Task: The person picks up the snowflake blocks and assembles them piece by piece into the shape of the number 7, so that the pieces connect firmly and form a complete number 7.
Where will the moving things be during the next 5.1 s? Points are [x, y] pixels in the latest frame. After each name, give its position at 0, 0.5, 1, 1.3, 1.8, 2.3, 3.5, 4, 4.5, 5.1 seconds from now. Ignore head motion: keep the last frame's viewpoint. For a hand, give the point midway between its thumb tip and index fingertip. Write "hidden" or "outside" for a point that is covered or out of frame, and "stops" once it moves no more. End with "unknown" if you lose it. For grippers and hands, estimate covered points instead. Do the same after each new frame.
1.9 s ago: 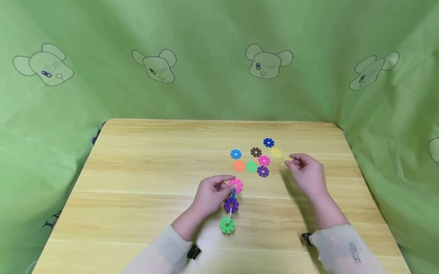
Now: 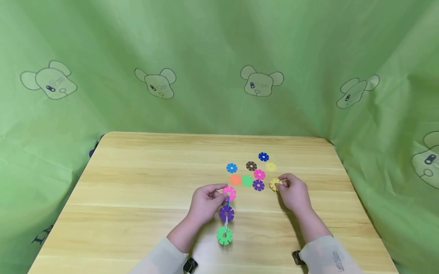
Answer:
yellow snowflake block: [276, 184] [260, 185] [252, 188] [248, 190] [244, 193] [242, 194] [237, 195] [234, 197] [233, 198] [227, 196]
left hand: [238, 191] [238, 189] [239, 189] [238, 189] [239, 189] [240, 189] [240, 192] [240, 193] [245, 197] [238, 194]
right hand: [287, 181] [273, 182] [265, 186] [261, 189] [256, 193] [255, 194] [252, 196] [250, 199] [248, 199] [273, 183]

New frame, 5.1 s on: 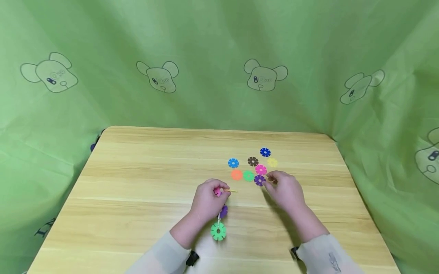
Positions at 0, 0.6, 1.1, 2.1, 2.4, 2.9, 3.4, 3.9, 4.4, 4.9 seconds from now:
purple snowflake block: [260, 180] [260, 180] [260, 180] [261, 184] [260, 186] [255, 187] [247, 189] [244, 192] stops
right hand: [275, 178] [272, 180] [271, 179] [275, 185] [274, 184] [269, 183] [261, 186] [257, 189] stops

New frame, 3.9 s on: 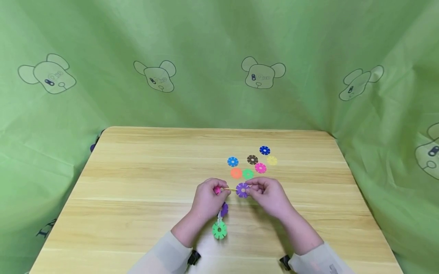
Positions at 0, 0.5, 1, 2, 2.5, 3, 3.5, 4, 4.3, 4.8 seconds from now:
right hand: [256, 187] [256, 188] [257, 190] [257, 193] [278, 172] [284, 160] [283, 156] [282, 158] [282, 159] [285, 160]

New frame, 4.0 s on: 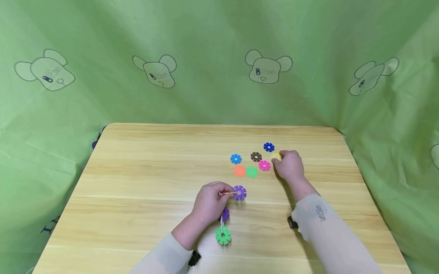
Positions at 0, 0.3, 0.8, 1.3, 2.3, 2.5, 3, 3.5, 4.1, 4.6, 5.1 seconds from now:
yellow snowflake block: [276, 158] [277, 157] [279, 160] [276, 166] [264, 176] [262, 179] [257, 184] [253, 187] [251, 190] [249, 190] [248, 192]
right hand: [287, 155] [287, 156] [290, 158] [290, 163] [276, 175] [274, 178] [269, 184] [265, 188] [263, 189] stops

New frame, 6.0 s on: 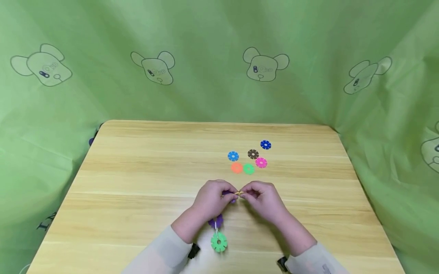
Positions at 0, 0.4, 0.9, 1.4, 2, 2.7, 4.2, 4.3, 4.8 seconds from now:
multicolored chain of snowflake blocks: [217, 220] [210, 217] [206, 219] [206, 221] [206, 221] [206, 221] [207, 216] stops
purple snowflake block: [234, 198] [227, 197] [228, 199] [228, 200] [229, 200] [228, 199] [224, 190] stops
yellow snowflake block: [240, 193] [234, 191] [234, 195] [235, 195] [236, 195] [236, 195] [231, 185] stops
pink snowflake block: [261, 162] [261, 162] [261, 162] [261, 162] [261, 162] [264, 163] [250, 179] [249, 180] [245, 182]
left hand: [248, 193] [242, 191] [242, 193] [243, 193] [244, 194] [244, 193] [240, 184] stops
right hand: [252, 193] [264, 179] [276, 163] [275, 160] [272, 161] [274, 163] [262, 175] [261, 176] [256, 178]

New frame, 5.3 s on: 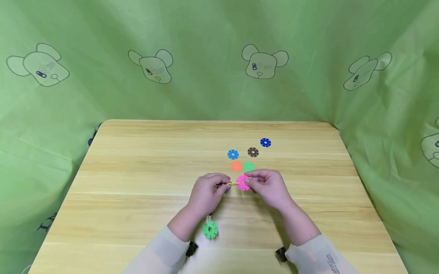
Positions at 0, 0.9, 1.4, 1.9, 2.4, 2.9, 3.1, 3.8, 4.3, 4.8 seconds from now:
pink snowflake block: [244, 182] [243, 183] [243, 187] [239, 188] [239, 189] [238, 189] [237, 188] [236, 187] stops
right hand: [256, 178] [255, 179] [255, 183] [265, 166] [263, 163] [261, 165] [261, 166] [262, 168] [264, 170] [263, 173]

